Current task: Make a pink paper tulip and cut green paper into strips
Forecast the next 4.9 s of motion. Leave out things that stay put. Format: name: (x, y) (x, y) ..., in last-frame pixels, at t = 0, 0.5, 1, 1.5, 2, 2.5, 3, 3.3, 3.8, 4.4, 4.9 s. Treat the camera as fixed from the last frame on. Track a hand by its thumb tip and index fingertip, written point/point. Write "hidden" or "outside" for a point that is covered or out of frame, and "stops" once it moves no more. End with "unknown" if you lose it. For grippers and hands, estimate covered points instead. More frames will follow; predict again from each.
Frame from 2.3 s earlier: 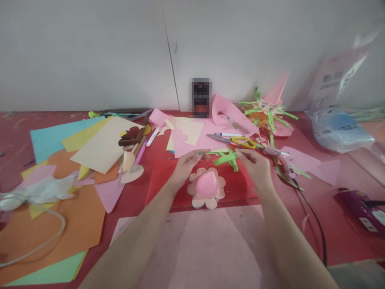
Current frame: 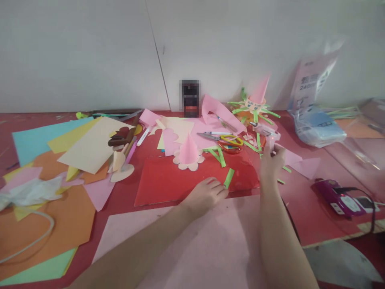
pink hot glue gun: (268, 136) (255, 136) (236, 142) (223, 146) (225, 146) (226, 147) (222, 148) (222, 148) (224, 149) (217, 156) (220, 155)
green paper strip: (229, 178) (202, 164) (196, 176) (196, 176) (196, 176) (196, 176) (198, 180) (195, 173) (197, 176) (198, 176) (190, 173)
left hand: (201, 195)/(208, 194) (175, 182)/(184, 175) (171, 178)/(169, 171) (169, 176)/(164, 163) (170, 178)/(168, 165) (167, 181)/(171, 168) (182, 197)/(185, 181) (182, 200)/(188, 189) (182, 199)/(187, 194) (175, 195)/(186, 194) (165, 176)/(171, 172)
right hand: (249, 144)/(249, 148) (236, 143)/(234, 148) (214, 153)/(225, 150) (207, 158)/(217, 152) (208, 158)/(218, 153) (208, 158)/(218, 152) (206, 159)/(215, 154) (206, 160)/(215, 155) (207, 160)/(216, 154) (203, 169)/(210, 160) (206, 168)/(212, 159)

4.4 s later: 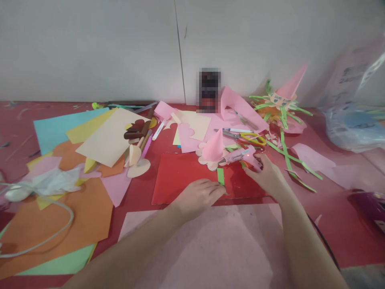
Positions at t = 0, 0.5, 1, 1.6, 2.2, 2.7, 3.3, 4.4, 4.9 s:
pink hot glue gun: (247, 157) (248, 155) (249, 154) (245, 156) (245, 156) (246, 155) (247, 155) (281, 154) (281, 154)
green paper strip: (221, 177) (213, 173) (213, 179) (214, 180) (215, 179) (215, 179) (215, 177) (223, 171) (221, 176)
left hand: (196, 196)/(206, 195) (186, 175)/(192, 171) (183, 175)/(189, 166) (185, 177)/(190, 174) (185, 177)/(190, 173) (186, 177)/(190, 175) (186, 176)/(189, 175) (198, 185)/(206, 184) (201, 191)/(200, 187)
right hand: (224, 169)/(232, 159) (227, 168)/(233, 159) (227, 167)/(234, 158) (226, 169)/(231, 161) (229, 168)/(230, 161) (231, 166)/(232, 159) (231, 167)/(234, 159) (232, 158)/(228, 155) (217, 163)/(210, 162)

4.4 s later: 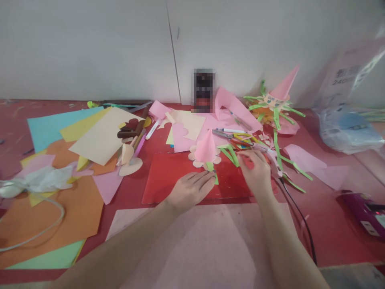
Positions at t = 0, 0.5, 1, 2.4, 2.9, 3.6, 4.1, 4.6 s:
green paper strip: (212, 172) (210, 176) (211, 178) (210, 180) (211, 181) (213, 178) (196, 164) hidden
left hand: (186, 185)/(195, 185) (190, 191)/(190, 187) (195, 191)/(194, 175) (193, 190)/(192, 174) (193, 190)/(191, 174) (189, 131)/(187, 130) (189, 128)/(190, 129) (180, 159)/(179, 148)
right hand: (222, 159)/(218, 156) (207, 164)/(202, 162) (200, 168)/(195, 166) (196, 172)/(187, 166) (199, 173)/(187, 166) (265, 160)/(256, 152) (257, 158)/(249, 152) (217, 160)/(220, 160)

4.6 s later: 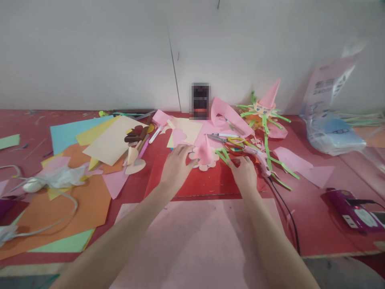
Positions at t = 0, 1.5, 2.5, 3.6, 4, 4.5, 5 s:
green paper strip: (223, 158) (201, 168) (199, 168) (196, 171) (195, 174) (196, 170) (194, 167)
left hand: (176, 160)/(175, 150) (170, 179)/(175, 174) (168, 184)/(178, 177) (174, 188)/(178, 180) (167, 184)/(173, 175) (173, 178)/(177, 168) (180, 184)/(179, 170)
right hand: (209, 161)/(213, 162) (186, 174)/(184, 170) (186, 174)/(181, 171) (184, 178)/(179, 179) (188, 179)/(180, 171) (190, 176)/(180, 166) (190, 179)/(179, 171)

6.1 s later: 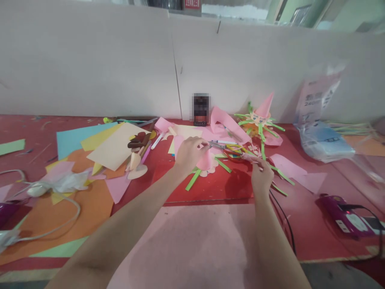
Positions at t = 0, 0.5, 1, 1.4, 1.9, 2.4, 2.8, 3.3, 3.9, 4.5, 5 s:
pink paper cone flower with petal base: (205, 161) (205, 155) (203, 163) (205, 163) (205, 166) (203, 176) stops
pink hot glue gun: (255, 158) (255, 158) (255, 158) (257, 162) (260, 160) (260, 161) (258, 160) (261, 164) (285, 159) (272, 166) (272, 166)
green paper strip: hidden (186, 169) (188, 170) (185, 173) (183, 177) (181, 179) stops
green paper strip: (193, 180) (190, 175) (184, 177) (183, 181) (182, 185) (181, 189) stops
left hand: (188, 148)/(188, 148) (183, 138)/(183, 138) (182, 150)/(185, 150) (186, 150)/(186, 153) (183, 152)/(187, 149) (181, 153)/(184, 150) (180, 156)/(183, 155) (180, 156)/(184, 154) (180, 157)/(184, 154) (178, 153)/(183, 151) (173, 142)/(175, 141)
right hand: (235, 166)/(230, 160) (234, 165)/(228, 159) (233, 165)/(234, 162) (231, 168)/(240, 167) (239, 168)/(247, 166) (241, 166)/(246, 164) (237, 166)/(237, 164) (241, 175)/(244, 173) (259, 169)/(264, 167) (236, 163)/(235, 159) (186, 149)/(185, 147)

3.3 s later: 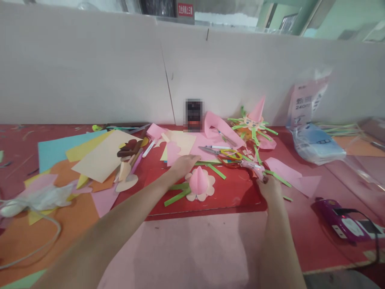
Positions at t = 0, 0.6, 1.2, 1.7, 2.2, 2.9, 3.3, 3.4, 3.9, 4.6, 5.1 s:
pink paper cone flower with petal base: (200, 183) (200, 183) (200, 183) (200, 183) (200, 183) (200, 183) (200, 183) (200, 183) (194, 183) (217, 142) (211, 136)
pink hot glue gun: (257, 169) (280, 164) (267, 173) stops
green paper strip: (179, 187) (179, 187) (179, 187) (179, 187) (179, 187) (179, 187) (179, 187) (179, 187) (179, 187) (212, 132) (206, 133)
green paper strip: (177, 197) (177, 197) (177, 197) (177, 197) (177, 197) (177, 197) (177, 197) (177, 197) (177, 197) (207, 132) (199, 135)
stack of colored paper sheets: (183, 145) (183, 145) (183, 145) (185, 143) (187, 134) (182, 141) stops
left hand: (175, 163)/(179, 160) (174, 164)/(179, 161) (172, 160)/(177, 158) (166, 150)/(169, 148) (171, 167)/(179, 163) (163, 155)/(164, 157) (162, 154)/(164, 155) (159, 153)/(162, 154) (159, 154)/(163, 154) (150, 157)/(158, 154) (153, 155)/(159, 152)
right hand: (238, 180)/(240, 178) (255, 175)/(259, 172) (232, 169)/(231, 165) (181, 156)/(180, 154) (185, 151)/(186, 157) (183, 156)/(176, 155) (183, 156)/(177, 154) (183, 154)/(178, 153) (175, 175)/(174, 176) (205, 133)/(205, 134) (179, 144)/(176, 144)

